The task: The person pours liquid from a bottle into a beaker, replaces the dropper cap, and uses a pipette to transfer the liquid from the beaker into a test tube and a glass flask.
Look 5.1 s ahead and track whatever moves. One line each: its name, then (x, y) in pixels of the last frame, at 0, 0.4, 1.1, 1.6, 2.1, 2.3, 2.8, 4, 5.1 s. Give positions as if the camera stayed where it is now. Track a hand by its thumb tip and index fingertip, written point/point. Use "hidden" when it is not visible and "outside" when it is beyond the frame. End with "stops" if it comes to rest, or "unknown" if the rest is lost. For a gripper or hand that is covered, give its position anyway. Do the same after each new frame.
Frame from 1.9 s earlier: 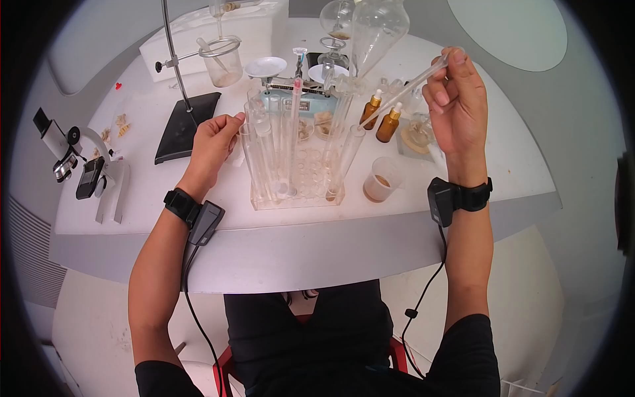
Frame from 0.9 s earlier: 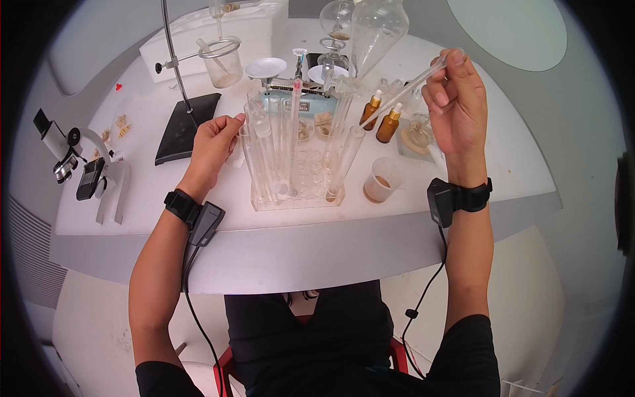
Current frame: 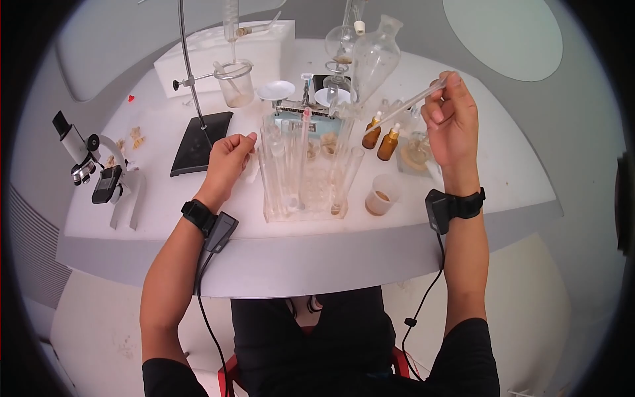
clear plastic pipette: (406, 106) (409, 156) (391, 168) stops
right hand: (456, 78)/(439, 82) (438, 117)/(430, 123) (400, 153)/(394, 150) (403, 150)/(393, 150) (403, 151)/(393, 150) (402, 153)/(394, 149) (402, 152)/(394, 147) stops

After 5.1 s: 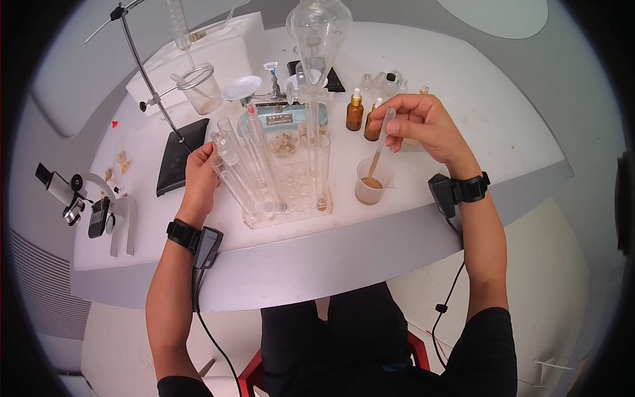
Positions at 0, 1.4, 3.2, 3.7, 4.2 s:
clear plastic pipette: (380, 145) (411, 98) (371, 76) hidden hidden
right hand: (386, 124)/(376, 118) (436, 59)/(414, 65) (423, 19)/(389, 27) unknown

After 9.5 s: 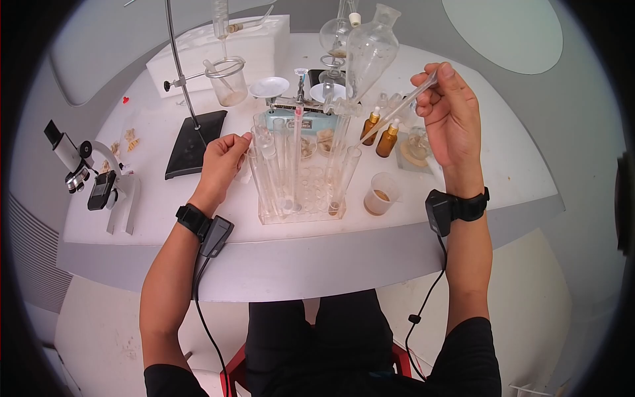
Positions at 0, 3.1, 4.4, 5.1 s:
clear plastic pipette: (398, 109) hidden (398, 107) (391, 164)

